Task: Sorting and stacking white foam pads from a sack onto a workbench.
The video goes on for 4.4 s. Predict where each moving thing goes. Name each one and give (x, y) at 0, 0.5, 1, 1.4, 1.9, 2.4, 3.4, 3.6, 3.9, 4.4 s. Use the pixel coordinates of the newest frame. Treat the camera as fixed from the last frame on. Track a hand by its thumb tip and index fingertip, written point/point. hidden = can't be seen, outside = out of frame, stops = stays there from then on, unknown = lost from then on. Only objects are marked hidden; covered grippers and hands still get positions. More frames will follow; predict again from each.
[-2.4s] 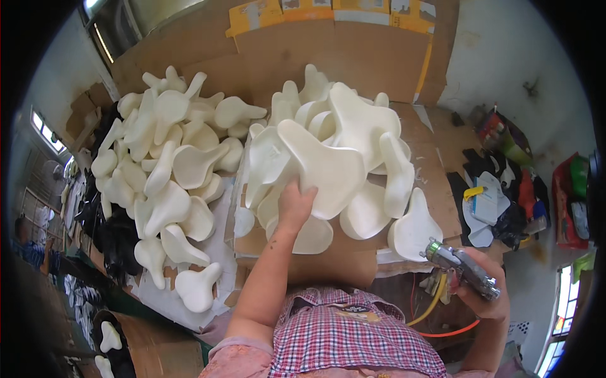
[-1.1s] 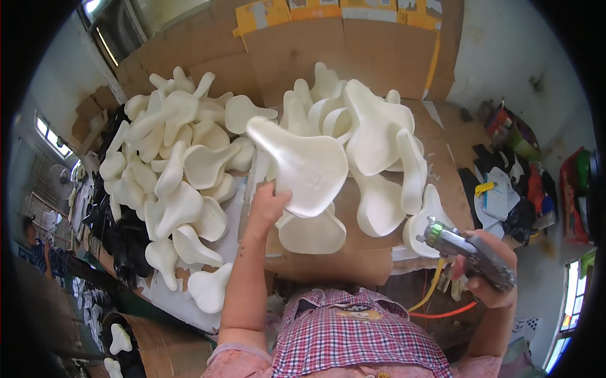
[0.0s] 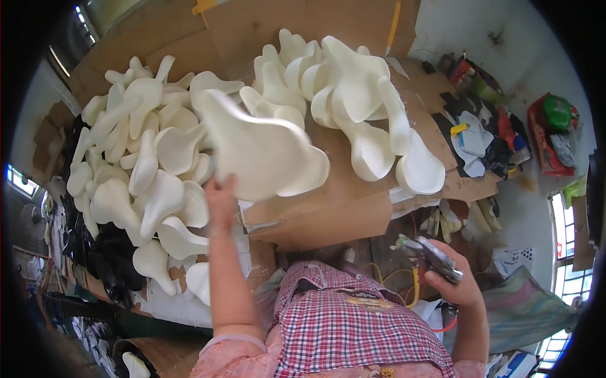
metal spray gun: (432, 258) (422, 236) (403, 215) (428, 210) (480, 207) (505, 169) (511, 162) (499, 154) (497, 162) (483, 175)
white foam saddle pad: (311, 172) (286, 162) (100, 106) hidden hidden hidden hidden hidden hidden hidden
white foam saddle pad: hidden hidden (254, 155) (271, 148) (107, 79) hidden hidden hidden hidden hidden
white foam saddle pad: (355, 78) (355, 78) (355, 78) (355, 78) (355, 78) (348, 85) (374, 120) (329, 115) (337, 89) hidden
white foam saddle pad: (395, 115) (395, 115) (395, 115) (395, 115) (395, 115) (395, 115) (395, 115) (395, 115) (395, 115) (377, 85)
left hand: (235, 177)/(230, 167) (271, 175)/(266, 166) (126, 159)/(131, 153) (260, 162)/(249, 152) (221, 100)/(220, 95) (322, 100)/(312, 92) (343, 146)/(338, 128) (304, 150)/(294, 131) (316, 115)/(309, 99) (345, 95)/(337, 86)
right hand: (427, 279)/(430, 240) (420, 258)/(419, 220) (398, 240)/(398, 201) (416, 240)/(422, 195) (476, 229)/(475, 196) (508, 189)/(500, 157) (513, 178)/(506, 151) (499, 168)/(492, 146) (498, 172)/(491, 151) (485, 187)/(478, 167)

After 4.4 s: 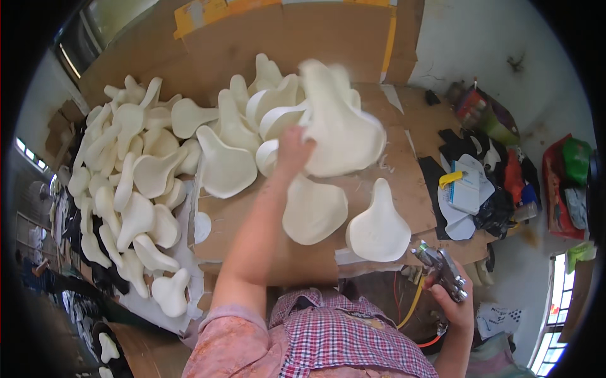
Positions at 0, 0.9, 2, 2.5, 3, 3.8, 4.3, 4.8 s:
metal spray gun: (442, 269) (433, 277) (411, 255) (421, 247) (407, 244) (395, 185) (313, 211) (305, 208)
white foam saddle pad: (314, 210) (247, 228) (130, 224) stops
white foam saddle pad: (227, 167) (227, 167) (227, 167) (227, 167) (227, 167) (227, 167) (228, 164) (172, 157)
white foam saddle pad: hidden (300, 153) (165, 178) (160, 170) stops
white foam saddle pad: hidden (298, 129) (298, 129) (291, 128) (206, 86) hidden hidden hidden
left hand: (306, 139)/(301, 128) (222, 236)/(223, 228) (158, 204)/(159, 201) (266, 152)/(264, 131) (192, 126)/(194, 116) (239, 101)/(237, 100) (225, 185)/(217, 172) (176, 183)/(173, 174)
right hand: (436, 289)/(443, 255) (426, 301)/(430, 263) (403, 275)/(408, 243) (406, 271)/(416, 232) (387, 268)/(403, 230) (384, 208)/(391, 176) (305, 236)/(314, 197) (285, 234)/(314, 195)

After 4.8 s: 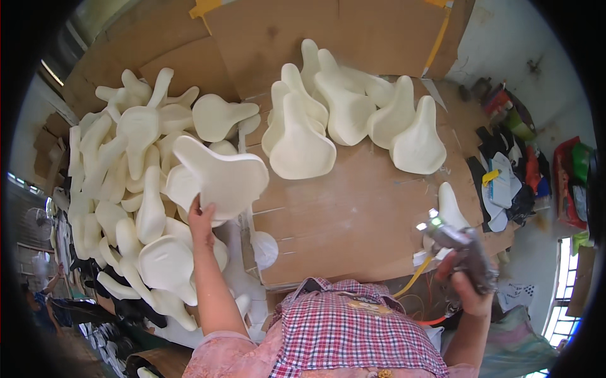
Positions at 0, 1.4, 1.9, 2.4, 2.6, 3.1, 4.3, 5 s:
metal spray gun: (462, 250) (419, 202) (410, 180) (410, 186) (398, 189) (458, 202) (505, 292) (511, 254)
white foam saddle pad: (449, 215) (449, 215) (449, 215) (449, 215) (449, 215) (449, 215) (449, 215) (448, 229)
white foam saddle pad: (301, 147) (293, 133) (248, 132) hidden hidden hidden hidden hidden
white foam saddle pad: hidden (294, 85) (294, 85) (298, 111) (246, 71) hidden hidden hidden
left hand: (218, 204)/(208, 191) (272, 146)/(259, 129) (235, 144)/(229, 137) (288, 132)/(285, 123) (209, 125)/(202, 119) (310, 126)/(301, 116) (392, 146)/(384, 130) (403, 221)/(403, 207)
right hand: (453, 278)/(461, 235) (411, 223)/(415, 187) (406, 199)/(410, 163) (400, 203)/(408, 174) (387, 205)/(394, 177) (447, 215)/(454, 191) (493, 301)/(506, 276) (506, 267)/(509, 245)

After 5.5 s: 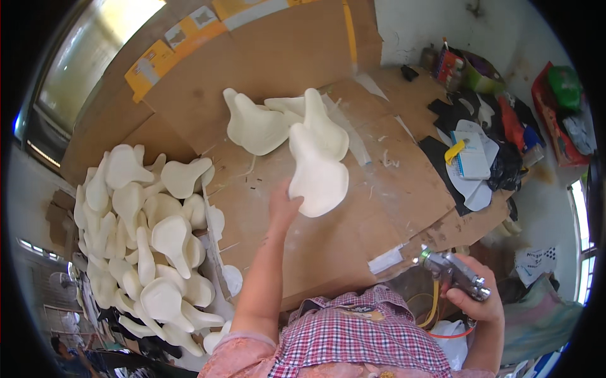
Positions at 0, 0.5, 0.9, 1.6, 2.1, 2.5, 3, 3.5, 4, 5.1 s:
metal spray gun: (454, 272) (475, 246) (462, 196) (431, 149) (434, 154) (419, 151) (374, 137) (370, 155) (347, 133) (320, 179)
white foam saddle pad: (317, 178) (235, 179) hidden hidden hidden hidden hidden hidden hidden hidden
white foam saddle pad: (287, 108) (287, 108) (287, 108) (287, 108) (307, 105) (289, 147) (250, 170) hidden hidden hidden
white foam saddle pad: (260, 129) (260, 129) (260, 129) (260, 129) (260, 129) (260, 129) (260, 129) (279, 122) (210, 167) hidden
white foam saddle pad: (234, 121) (234, 121) (234, 121) (234, 121) (234, 121) (234, 121) (234, 121) (234, 121) (234, 121) (154, 151)
left hand: (301, 199)/(293, 181) (233, 202)/(225, 189) (294, 156)/(285, 142) (218, 126)/(220, 131) (298, 137)/(284, 121) (276, 182)/(267, 165) (241, 195)/(236, 186) (269, 145)/(248, 135) (213, 197)/(203, 188) (143, 174)/(141, 169)
right hand: (451, 297)/(453, 258) (456, 271)/(470, 227) (448, 214)/(451, 183) (426, 167)/(425, 144) (429, 171)/(429, 146) (416, 176)/(412, 138) (365, 153)/(370, 128) (365, 173)/(367, 148) (340, 154)/(345, 127) (318, 192)/(317, 174)

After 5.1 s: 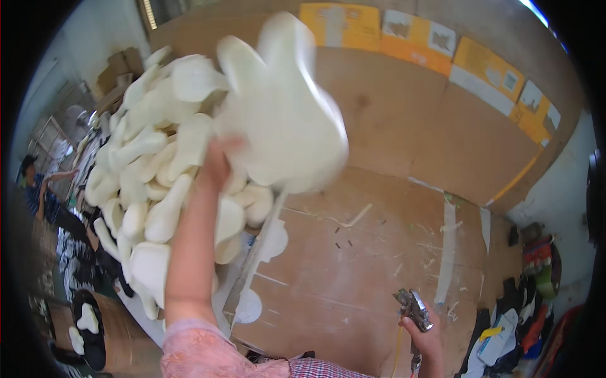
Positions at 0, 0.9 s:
metal spray gun: (415, 310) (439, 309)
left hand: (249, 142)/(248, 129) (236, 334)/(235, 330)
right hand: (405, 321)/(414, 301) (434, 317)/(448, 301)

